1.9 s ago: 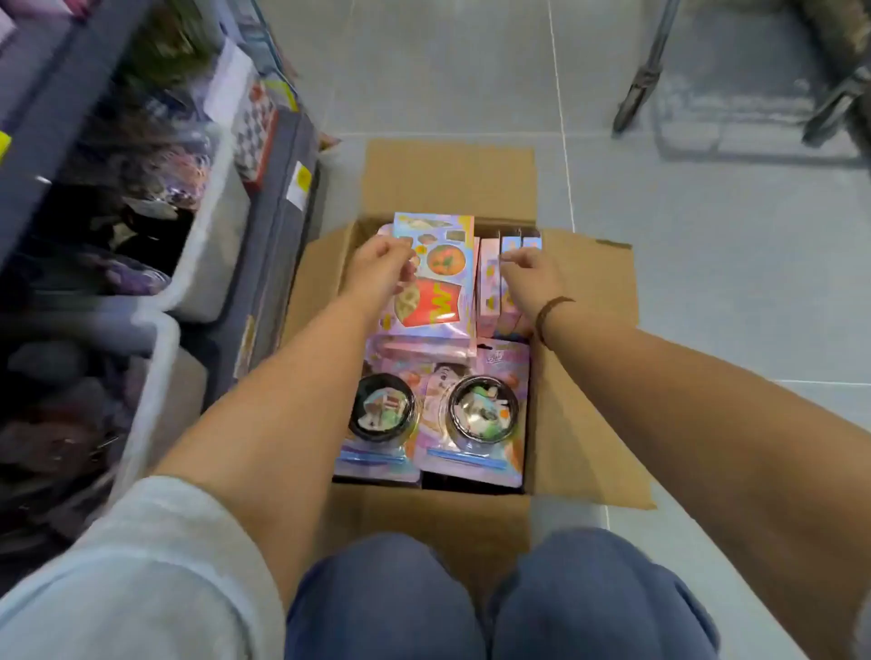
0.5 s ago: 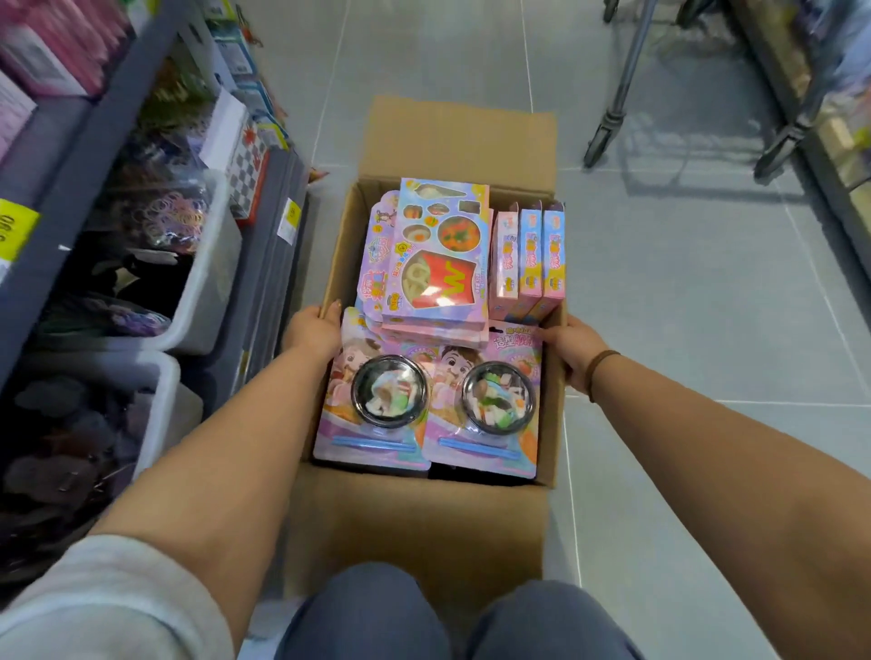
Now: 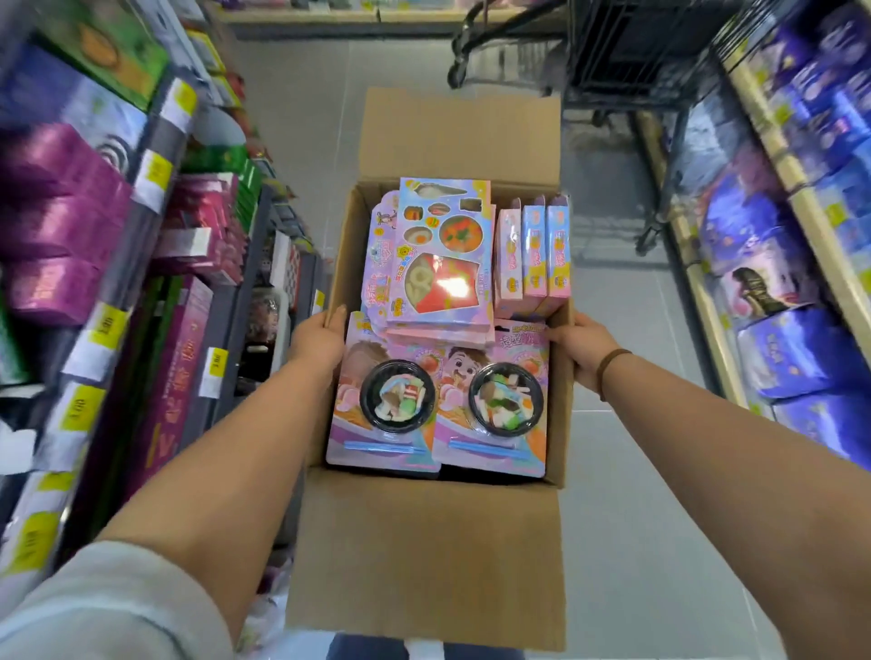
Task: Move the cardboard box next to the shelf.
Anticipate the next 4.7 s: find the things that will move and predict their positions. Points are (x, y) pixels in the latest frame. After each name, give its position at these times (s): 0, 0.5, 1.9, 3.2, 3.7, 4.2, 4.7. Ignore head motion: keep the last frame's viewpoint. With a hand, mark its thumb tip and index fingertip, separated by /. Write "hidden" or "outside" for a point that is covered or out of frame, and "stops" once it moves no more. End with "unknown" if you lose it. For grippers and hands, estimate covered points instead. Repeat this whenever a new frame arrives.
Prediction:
open cardboard box: (446, 340) (486, 536) hidden hidden outside outside outside
left hand: (341, 305)/(344, 321) (272, 438)/(283, 453) unknown
right hand: (543, 338)/(536, 314) (652, 479)/(646, 450) unknown

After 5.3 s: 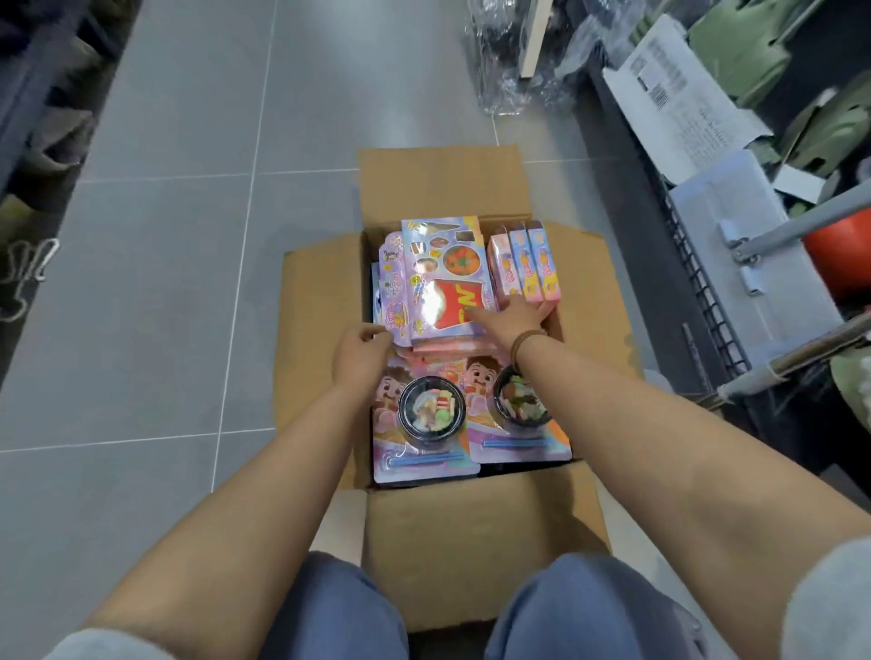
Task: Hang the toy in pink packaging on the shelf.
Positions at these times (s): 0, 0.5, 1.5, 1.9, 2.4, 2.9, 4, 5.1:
purple and blue fries toy pack: (438, 279) (416, 284) (302, 317) (304, 292) (324, 299) (331, 242) hidden hidden
pink fries toy pack: (449, 343) (449, 343) (430, 295) (427, 299) (433, 320) (494, 297) hidden hidden
left hand: (386, 335)/(390, 337) (412, 319)/(388, 327) (259, 331)/(268, 334) (274, 305)/(280, 315) (291, 320)/(301, 334) (274, 260)/(275, 256) unknown
right hand: (471, 306)/(499, 300) (453, 325)/(455, 343) (424, 323)/(466, 280) (436, 269)/(457, 244) (414, 297)/(453, 250) (502, 260)/(527, 253) unknown

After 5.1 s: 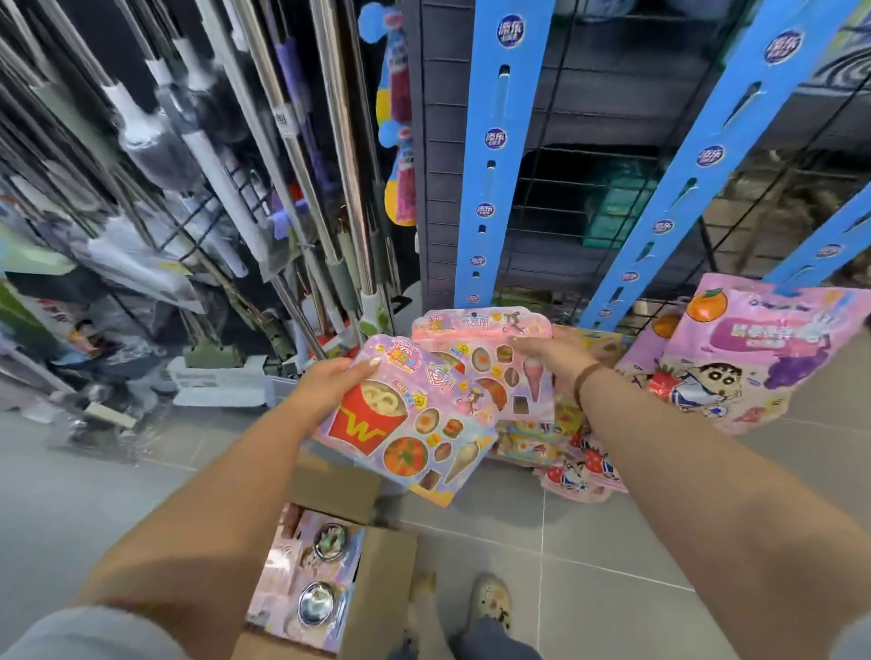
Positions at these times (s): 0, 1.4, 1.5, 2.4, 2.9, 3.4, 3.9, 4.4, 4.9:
purple and blue fries toy pack: (408, 419) (438, 427) (439, 426) (487, 346) (487, 349) (474, 340) (480, 339) (507, 326) (507, 326)
pink fries toy pack: (490, 361) (479, 344) (478, 344) (463, 393) stops
left hand: (376, 363)/(375, 379) (389, 357)/(395, 374) (387, 355)/(392, 371) (408, 291)/(417, 313) (408, 296)/(422, 319) (406, 305)/(409, 318) (404, 317)/(395, 328) (307, 434)/(329, 452) (162, 529)/(197, 547)
right hand: (507, 340)/(512, 358) (494, 349)/(518, 354) (494, 350)/(523, 353) (518, 280)/(527, 309) (506, 282)/(528, 299) (511, 288)/(532, 296) (510, 305)/(551, 300) (426, 434)/(424, 443) (283, 521)/(285, 527)

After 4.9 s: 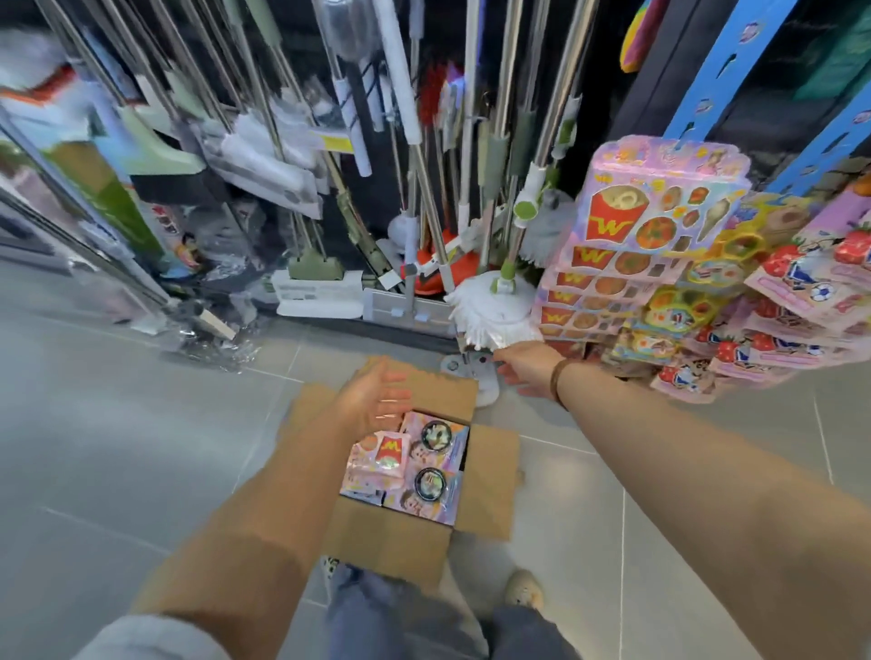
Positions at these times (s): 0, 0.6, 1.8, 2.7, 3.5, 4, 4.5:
pink fries toy pack: (377, 460) (377, 460) (369, 463) (390, 413) (421, 391) (418, 397) (448, 353)
pink fries toy pack: hidden (370, 422) (370, 422) hidden (379, 424) (372, 422) (321, 376)
left hand: (387, 360)/(410, 381) (309, 399)/(308, 404) (354, 436)/(357, 434) (386, 418)/(382, 403) (376, 433)/(382, 417) (368, 422)/(375, 416) (311, 352)/(306, 341)
right hand: (494, 356)/(494, 362) (363, 400)/(356, 402) (375, 456)/(391, 454) (400, 401)/(422, 369) (439, 389)/(444, 395) (436, 392)/(441, 399) (469, 347)/(488, 364)

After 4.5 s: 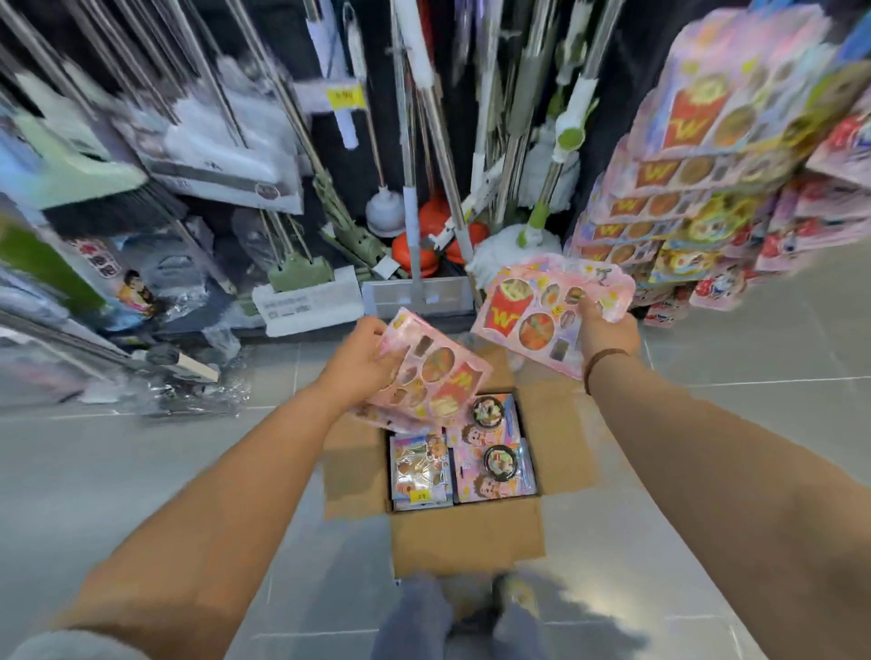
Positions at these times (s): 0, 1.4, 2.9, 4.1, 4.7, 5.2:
pink fries toy pack: (551, 310) outside (791, 12) outside (793, 27) (764, 74)
pink fries toy pack: (425, 374) (861, 200) (822, 68) (856, 57) outside outside
left hand: (403, 349)/(392, 338) outside outside outside outside outside
right hand: (586, 294)/(599, 309) outside outside outside outside outside

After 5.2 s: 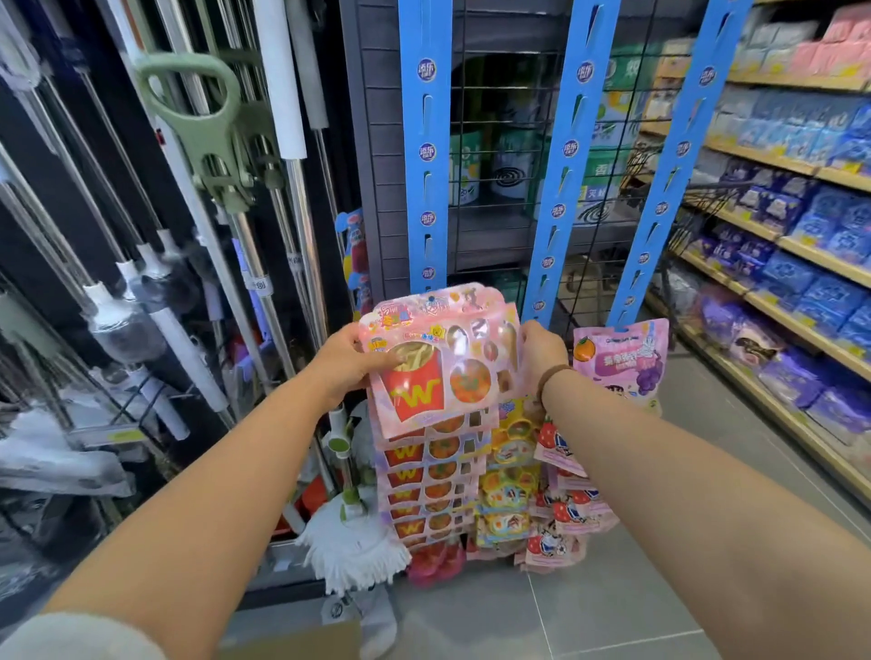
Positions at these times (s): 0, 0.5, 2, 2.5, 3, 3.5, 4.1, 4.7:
left hand: (402, 356)/(388, 335) (395, 370)/(387, 347) (387, 364)/(372, 351) (373, 411)/(349, 395) (308, 606)/(313, 614) outside outside outside
right hand: (528, 330)/(516, 339) (482, 310)/(497, 336) (473, 300)/(476, 324) (481, 388)/(498, 385) (421, 594)/(415, 603) outside outside outside

